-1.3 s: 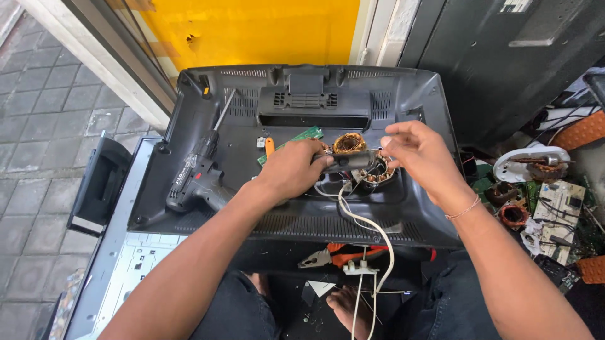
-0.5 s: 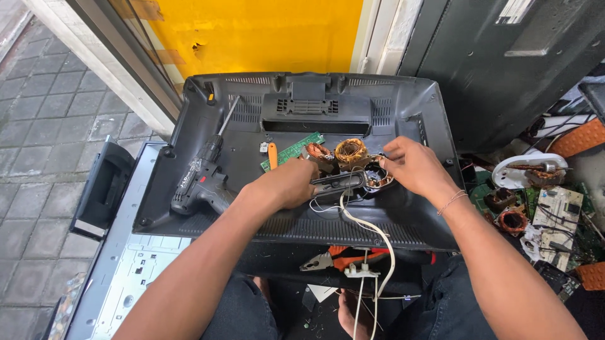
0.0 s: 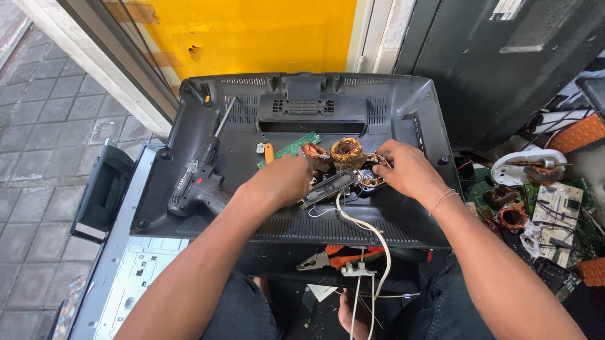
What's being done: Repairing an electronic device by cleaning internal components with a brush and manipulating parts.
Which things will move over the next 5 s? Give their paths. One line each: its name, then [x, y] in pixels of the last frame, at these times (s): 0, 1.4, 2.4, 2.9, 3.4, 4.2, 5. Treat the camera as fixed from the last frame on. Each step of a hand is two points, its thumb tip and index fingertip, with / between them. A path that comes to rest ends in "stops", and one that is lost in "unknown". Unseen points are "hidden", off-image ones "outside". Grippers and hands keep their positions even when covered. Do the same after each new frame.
square stator with golden copper windings: [347, 152] [356, 137] [360, 136] [361, 136] [353, 130] [343, 140] [331, 149]
left hand: [306, 185]/[305, 183] [344, 130]/[347, 133] [347, 109]/[358, 122] [356, 131]/[352, 133] [357, 128]/[348, 123] [350, 142]/[349, 110] [328, 154]/[351, 125]
right hand: [378, 168]/[381, 152] [369, 153]/[371, 135] [368, 142]/[371, 114] [374, 136]/[371, 113] [373, 125]/[364, 107] [366, 129]/[360, 116] [357, 142]/[356, 133]

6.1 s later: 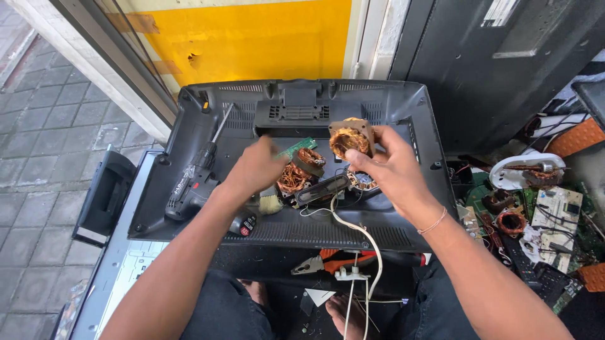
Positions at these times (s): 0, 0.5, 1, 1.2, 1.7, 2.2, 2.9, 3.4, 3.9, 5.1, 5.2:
square stator with golden copper windings: [351, 140] [348, 145] [346, 154] [343, 158] [357, 145] [369, 144] [374, 144] [389, 145] [409, 156] [399, 146] [394, 145]
orange-handled paintbrush: [269, 194] [271, 182] [291, 120] [302, 122] [291, 104] [289, 96] [319, 116] [304, 110] [331, 116] [383, 145] [371, 155]
left hand: [291, 157]/[278, 151] [275, 175]/[255, 172] [303, 128]/[290, 115] [309, 129]/[304, 119] [303, 114]/[303, 103] [303, 104]/[300, 93] [333, 120]/[331, 106] [319, 114]/[317, 103] [347, 126]/[342, 116] [386, 153]/[388, 133] [370, 160]/[373, 142]
right hand: [346, 153]/[355, 133] [343, 162]/[357, 137] [342, 168]/[351, 145] [342, 173]/[346, 149] [357, 166]/[363, 135] [360, 160]/[371, 134] [388, 131]/[371, 123] [412, 114]/[382, 123] [423, 121]/[389, 128] [424, 117]/[395, 125] [425, 116]/[388, 126]

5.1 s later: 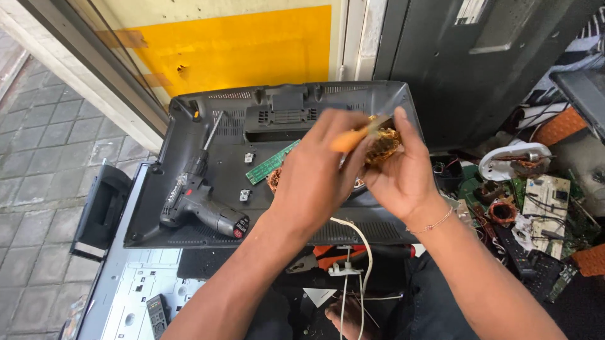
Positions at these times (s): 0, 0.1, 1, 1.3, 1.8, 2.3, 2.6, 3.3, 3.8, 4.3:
square stator with golden copper windings: [381, 141] [376, 140] [367, 141] [368, 130] [366, 132] [355, 132] [352, 128] [351, 133] stops
orange-handled paintbrush: [357, 138] [349, 149] [329, 142] [302, 129] [303, 127] [298, 129] [329, 147] [331, 156] [323, 149] [326, 149]
left hand: [364, 146]/[365, 128] [352, 155]/[353, 137] [345, 163]/[339, 158] [330, 130]/[329, 118] [337, 136]/[338, 126] [331, 133]/[335, 119] [348, 145]/[355, 129] [334, 159]/[335, 151] [342, 144]/[340, 139] [345, 152]/[340, 148]
right hand: [401, 112]/[376, 121] [402, 111]/[369, 123] [403, 114]/[358, 126] [401, 111]/[358, 124] [398, 115]/[358, 125] [386, 123]/[361, 119] [379, 127]/[358, 128] [374, 122]/[352, 129] [359, 134]/[349, 137] [363, 137]/[356, 141]

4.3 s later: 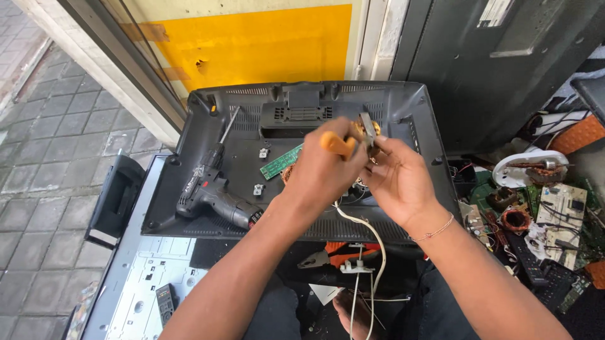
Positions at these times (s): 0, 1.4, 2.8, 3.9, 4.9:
square stator with golden copper windings: [366, 133] [368, 161] [383, 149] [379, 150] [376, 146]
orange-handled paintbrush: [344, 146] [328, 149] [306, 120] [325, 146] [316, 130]
left hand: [363, 149]/[359, 145] [363, 147]/[367, 134] [342, 119]/[339, 132] [345, 158]/[347, 154] [340, 142]/[338, 131]
right hand: [380, 136]/[373, 139] [382, 136]/[367, 137] [397, 124]/[369, 126] [389, 138]/[378, 128] [348, 168]/[372, 120]

